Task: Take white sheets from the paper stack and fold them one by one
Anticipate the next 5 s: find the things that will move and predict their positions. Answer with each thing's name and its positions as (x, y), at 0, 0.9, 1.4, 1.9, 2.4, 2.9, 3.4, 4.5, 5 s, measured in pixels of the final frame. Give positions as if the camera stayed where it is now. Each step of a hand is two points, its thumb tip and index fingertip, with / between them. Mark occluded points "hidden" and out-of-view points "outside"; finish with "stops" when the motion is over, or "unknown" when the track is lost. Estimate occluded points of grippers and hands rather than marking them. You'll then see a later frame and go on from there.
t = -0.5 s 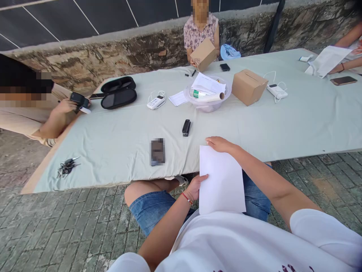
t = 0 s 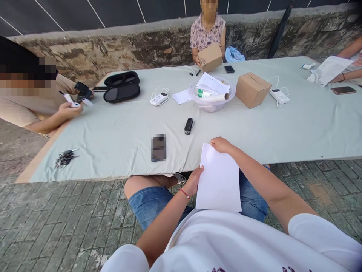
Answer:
stack of white paper sheets: (219, 178) (213, 165) (213, 158) (211, 160) (211, 162) (211, 160) (197, 162) stops
left hand: (205, 167)/(208, 167) (204, 140)/(201, 145) (200, 141)/(201, 142) (195, 137)/(197, 141) (194, 138)/(197, 142) (193, 139)/(196, 142) (187, 141)/(187, 140) (187, 138)/(184, 140) (187, 138)/(183, 140)
right hand: (212, 143)/(214, 149) (205, 133)/(198, 137) (204, 133)/(207, 137) (200, 133)/(201, 138) (199, 137)/(197, 138) (201, 134)/(201, 138) (194, 136)/(194, 137) (181, 119)/(185, 120) (180, 123)/(182, 123)

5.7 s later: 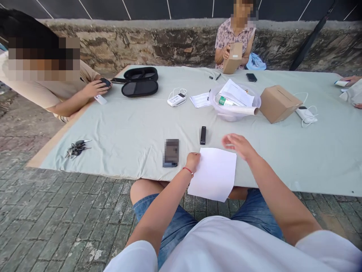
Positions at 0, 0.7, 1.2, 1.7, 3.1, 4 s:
stack of white paper sheets: (214, 173) (217, 178) (229, 180) (235, 180) stops
left hand: (201, 155)/(197, 158) (199, 162)/(199, 163) (215, 185)/(212, 182) (212, 184)/(210, 181) (214, 184)/(208, 181) (212, 181)/(208, 177)
right hand: (226, 138)/(221, 141) (230, 193)/(228, 186) (244, 193)/(241, 190) (253, 193)/(250, 187) (257, 190)/(254, 185) (262, 192)/(262, 185)

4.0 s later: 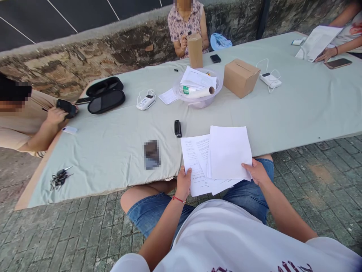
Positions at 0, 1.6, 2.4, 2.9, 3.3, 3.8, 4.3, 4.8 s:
stack of white paper sheets: (218, 159) (216, 149) (207, 156) (210, 155) (204, 154) (211, 152) (206, 154) (202, 158)
left hand: (193, 168)/(190, 165) (190, 162)/(192, 162) (192, 160)/(190, 162) (190, 161)/(186, 160) (186, 160)/(189, 162) (192, 161)/(187, 165) (187, 158)/(186, 163) (190, 163)/(185, 162)
right hand: (242, 164)/(242, 158) (239, 157)/(237, 151) (225, 160)/(224, 158) unknown

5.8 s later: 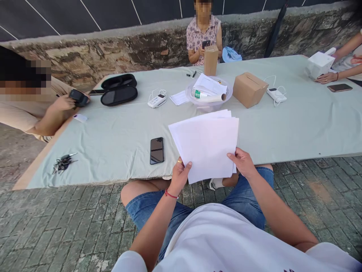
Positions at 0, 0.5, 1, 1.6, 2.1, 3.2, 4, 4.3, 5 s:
stack of white paper sheets: (206, 144) (212, 138) (213, 136) (213, 141) (209, 141) (221, 180) (214, 172) (214, 171) (211, 171)
left hand: (191, 162)/(190, 154) (199, 141)/(198, 131) (203, 144)/(200, 133) (200, 147)/(199, 141) (196, 146)/(199, 145) (207, 165)/(211, 168) (203, 160)/(202, 155) unknown
right hand: (228, 155)/(225, 152) (223, 139)/(220, 133) (223, 137)/(219, 127) (220, 141)/(216, 136) (220, 145)/(217, 138) (207, 141)/(205, 143) (209, 138)/(210, 141) (209, 137)/(207, 140) (210, 141)/(211, 145)

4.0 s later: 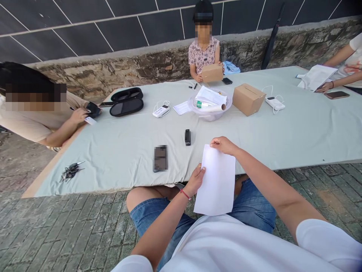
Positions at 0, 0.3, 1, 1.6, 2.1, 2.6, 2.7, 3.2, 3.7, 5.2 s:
stack of white paper sheets: (217, 180) (216, 178) (213, 178) (212, 177) (213, 178) (211, 172) (211, 172) (209, 170) (211, 170) (212, 173)
right hand: (210, 146)/(212, 148) (211, 145)/(209, 148) (212, 148)/(213, 152) (218, 150)/(217, 152) (220, 151)/(218, 153) (219, 151)/(218, 150) (219, 151)/(218, 151) (220, 148)/(217, 150) (219, 151)/(216, 151) (217, 144)/(214, 144)

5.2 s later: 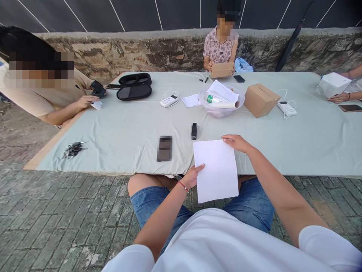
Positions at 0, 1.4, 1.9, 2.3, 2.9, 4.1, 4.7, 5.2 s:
stack of white paper sheets: (215, 170) (221, 177) (204, 175) (201, 169) (201, 167) (204, 163) (201, 162) (200, 163)
left hand: (205, 165)/(208, 164) (209, 174)/(213, 173) (190, 175)/(192, 178) (187, 169)/(189, 170) (187, 168)/(189, 170) unknown
right hand: (223, 142)/(221, 141) (207, 145)/(210, 149) (197, 144)/(200, 145) (198, 141)/(199, 141) (195, 139)/(197, 140) (198, 136)/(199, 137) (188, 122)/(192, 120) (185, 126)/(187, 127)

